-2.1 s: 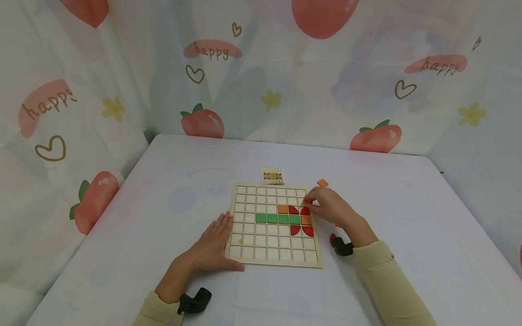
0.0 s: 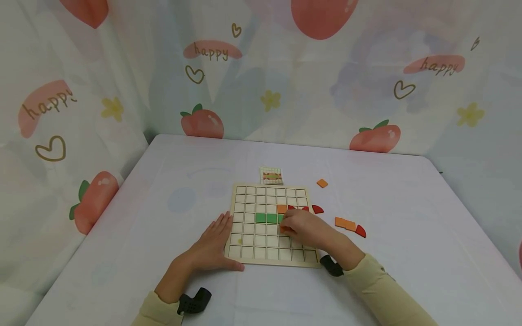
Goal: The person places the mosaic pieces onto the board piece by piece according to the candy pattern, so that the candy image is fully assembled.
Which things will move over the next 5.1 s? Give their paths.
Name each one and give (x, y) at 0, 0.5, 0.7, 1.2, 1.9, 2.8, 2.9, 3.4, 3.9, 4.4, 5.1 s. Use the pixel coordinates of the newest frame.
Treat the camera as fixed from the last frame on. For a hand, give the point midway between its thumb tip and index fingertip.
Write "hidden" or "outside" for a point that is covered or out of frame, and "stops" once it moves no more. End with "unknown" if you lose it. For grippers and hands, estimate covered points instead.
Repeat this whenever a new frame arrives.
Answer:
right hand: (291, 233) (290, 235) (289, 235) (289, 235) (300, 230) (323, 224) (326, 224) (336, 222) (341, 223) stops

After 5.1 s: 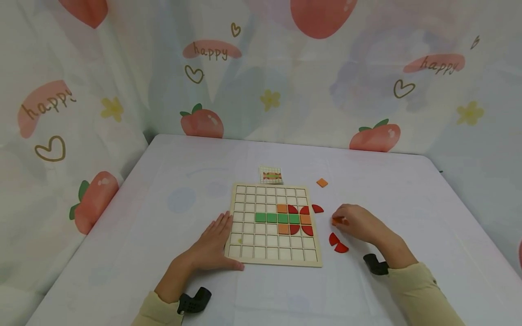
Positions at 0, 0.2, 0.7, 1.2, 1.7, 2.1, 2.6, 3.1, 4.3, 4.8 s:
orange square tile: (336, 221) (334, 221) (321, 216) (306, 212) (293, 210) (287, 208) (281, 206) (276, 206) (271, 208) (270, 208)
right hand: (341, 224) (338, 223) (326, 220) (312, 216) (299, 214) (293, 213) (286, 211) (281, 211) stops

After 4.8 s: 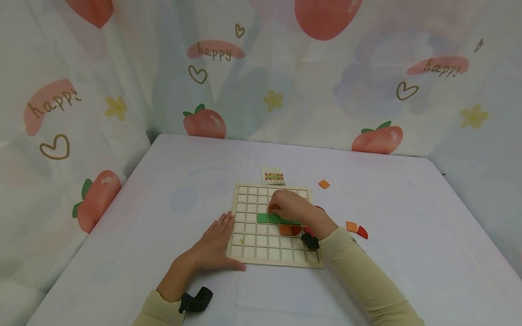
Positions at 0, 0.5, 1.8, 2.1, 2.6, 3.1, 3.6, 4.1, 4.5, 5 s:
orange square tile: (352, 226) (352, 226) (352, 226) (352, 226) (352, 226) (352, 226) (352, 226) (352, 226) (351, 225) (341, 221)
right hand: (279, 212) (293, 212) (319, 215) (324, 216) (336, 218) (347, 221) (354, 226) (357, 229) (355, 230) (346, 226)

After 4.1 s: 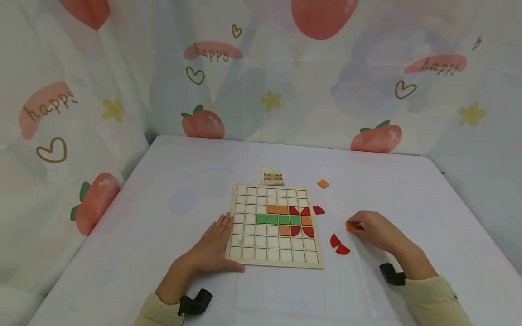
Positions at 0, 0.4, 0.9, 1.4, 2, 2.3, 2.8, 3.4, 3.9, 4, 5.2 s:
orange square tile: (351, 225) (350, 225) (340, 221) (326, 218) (316, 218) (312, 218) (302, 220) (287, 222) (278, 225) (278, 225) (273, 231)
right hand: (357, 229) (355, 230) (345, 225) (333, 223) (323, 221) (319, 222) (309, 223) (294, 224) (286, 228) (286, 228) (280, 234)

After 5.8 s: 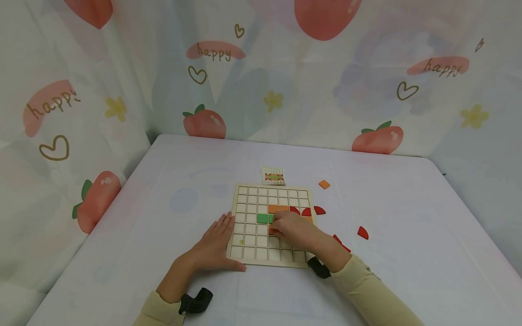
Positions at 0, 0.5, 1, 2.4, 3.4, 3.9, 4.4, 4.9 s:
right hand: (281, 234) (288, 230) (296, 224) (322, 212) (324, 212) (324, 212) (324, 208) (318, 205)

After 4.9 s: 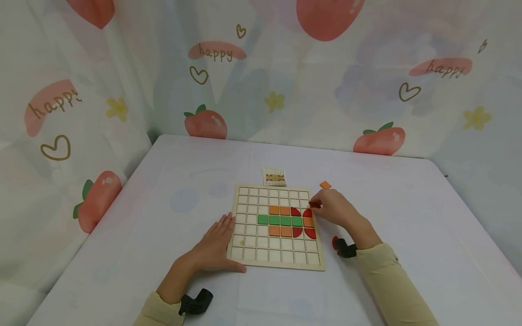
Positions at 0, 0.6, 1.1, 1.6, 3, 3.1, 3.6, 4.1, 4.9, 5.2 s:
red quarter-circle tile: (314, 205) (297, 204) (286, 205) (278, 207) (264, 210) stops
right hand: (319, 206) (303, 207) (293, 210) (286, 211) (271, 213) (270, 213) (270, 213) (270, 213) (271, 213) (275, 213)

